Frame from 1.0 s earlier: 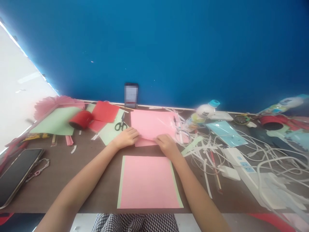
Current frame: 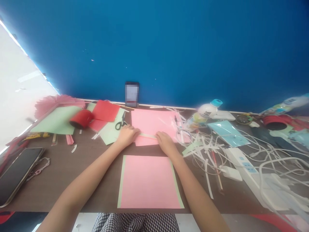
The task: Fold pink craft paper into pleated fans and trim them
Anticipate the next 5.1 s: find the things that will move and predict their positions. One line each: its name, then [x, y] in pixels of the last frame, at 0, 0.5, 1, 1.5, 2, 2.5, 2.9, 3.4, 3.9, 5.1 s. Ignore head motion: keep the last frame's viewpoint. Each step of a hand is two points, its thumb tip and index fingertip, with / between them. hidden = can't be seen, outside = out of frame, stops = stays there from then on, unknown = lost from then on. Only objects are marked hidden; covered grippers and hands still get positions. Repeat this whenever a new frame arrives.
left hand: [139, 132]/[138, 132] [137, 132]/[140, 131] [142, 135]/[143, 136] [138, 134]/[141, 135] [140, 135]/[140, 134] [140, 134]/[139, 136] [139, 135]/[138, 136] [135, 135]/[138, 138] [140, 137]/[135, 140] [139, 136]/[139, 136]
right hand: [157, 135]/[156, 139] [156, 135]/[157, 137] [154, 137]/[152, 133] [154, 143]/[151, 137] [160, 139]/[156, 138] [158, 138]/[156, 140] [159, 138]/[158, 141] [159, 141]/[159, 145] [156, 141]/[159, 145] [155, 140]/[154, 142]

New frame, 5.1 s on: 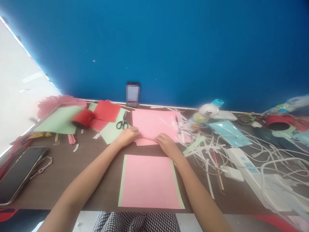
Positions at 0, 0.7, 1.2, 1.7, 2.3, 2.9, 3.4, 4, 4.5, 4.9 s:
pleated pink and green paper: [148, 138] [148, 135] [149, 136] [150, 136] [151, 137] [152, 133] [152, 139] [152, 138] [165, 125] [164, 126]
left hand: [140, 135]/[140, 136] [139, 131]/[137, 131] [140, 131]/[140, 132] [142, 134]/[142, 135] [140, 135]/[139, 136] [143, 129]/[145, 132] [148, 139]/[150, 136] [142, 137]/[143, 134] [139, 129]/[139, 124] [139, 131]/[141, 131]
right hand: [156, 140]/[154, 142] [158, 135]/[157, 138] [158, 138]/[157, 141] [159, 137]/[159, 135] [161, 138]/[159, 141] [162, 139]/[159, 137] [155, 141]/[153, 139] [163, 140]/[160, 142] [177, 135]/[174, 134] [173, 135]/[171, 135]

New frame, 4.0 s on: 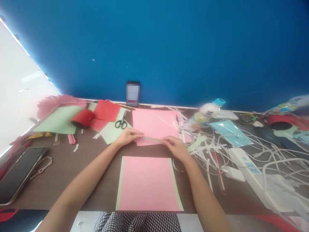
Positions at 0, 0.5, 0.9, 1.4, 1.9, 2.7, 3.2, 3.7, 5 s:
pleated pink and green paper: [153, 138] [165, 124] [165, 125] [167, 126] [166, 123] stops
pink sheet with green edges: [148, 183] [148, 183] [148, 183] [148, 181] [147, 147] [152, 130] [150, 129] [144, 129] [148, 128]
left hand: [143, 137]/[144, 134] [139, 129]/[139, 124] [139, 131]/[142, 131] [152, 163]/[147, 157] [144, 134]/[141, 132] [146, 138]/[153, 136] [140, 137]/[139, 139] [141, 144]/[138, 147] [139, 138]/[134, 139]
right hand: [163, 140]/[161, 142] [178, 135]/[175, 134] [174, 135]/[172, 135] [180, 133]/[179, 129] [167, 138]/[166, 135] [170, 137]/[166, 133] [160, 141]/[157, 141] [162, 143]/[155, 142] [159, 138]/[161, 142]

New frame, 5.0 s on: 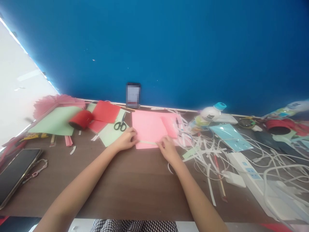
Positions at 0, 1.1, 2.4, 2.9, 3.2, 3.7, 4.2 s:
pink sheet with green edges: [148, 131] [147, 131] [154, 147] [148, 153] stops
left hand: [138, 141]/[133, 142] [133, 145]/[138, 147] [142, 128]/[139, 130] [139, 130]/[137, 131] [137, 130]/[136, 132] [135, 132]/[135, 134] [134, 134]/[136, 136]
right hand: [158, 141]/[160, 145] [160, 151]/[155, 147] [169, 132]/[167, 132] [163, 134]/[161, 136] [161, 134]/[160, 137] [165, 137]/[161, 138] [162, 140]/[161, 142]

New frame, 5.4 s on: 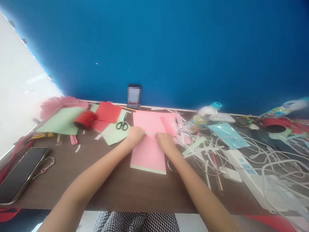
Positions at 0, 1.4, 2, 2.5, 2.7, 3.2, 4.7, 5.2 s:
pink sheet with green edges: [148, 154] [153, 126] [148, 129] stops
left hand: [144, 134]/[140, 136] [140, 126]/[146, 124] [139, 140]/[137, 142] [139, 137]/[134, 140] [138, 136]/[133, 140] [138, 135]/[133, 137] [134, 139]/[137, 139] [140, 145]/[145, 139]
right hand: [158, 136]/[158, 139] [168, 126]/[162, 125] [158, 144]/[155, 146] [158, 141]/[158, 145] [158, 139]/[160, 144] [158, 139]/[160, 143] [169, 152]/[156, 141] [171, 151]/[159, 142]

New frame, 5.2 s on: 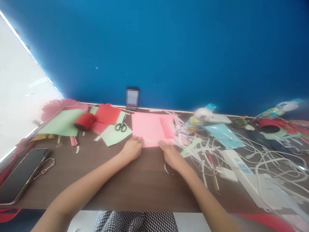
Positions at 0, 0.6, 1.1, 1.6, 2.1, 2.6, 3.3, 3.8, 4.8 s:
pink sheet with green edges: [147, 130] [148, 131] [147, 135] [145, 152] [147, 153] [146, 154] [147, 153] [148, 155] [152, 128]
left hand: [139, 146]/[144, 140] [139, 142]/[140, 144] [140, 135]/[143, 136] [138, 133]/[139, 136] [134, 134]/[136, 137] [135, 136]/[135, 141] [140, 136]/[140, 134] [140, 138]/[140, 140] [146, 121]/[146, 120]
right hand: [168, 152]/[157, 143] [161, 145]/[159, 145] [160, 138]/[160, 140] [157, 136]/[157, 139] [158, 138]/[157, 141] [158, 138]/[157, 142] [154, 138]/[154, 138] [156, 140]/[155, 142] [168, 123]/[163, 125]

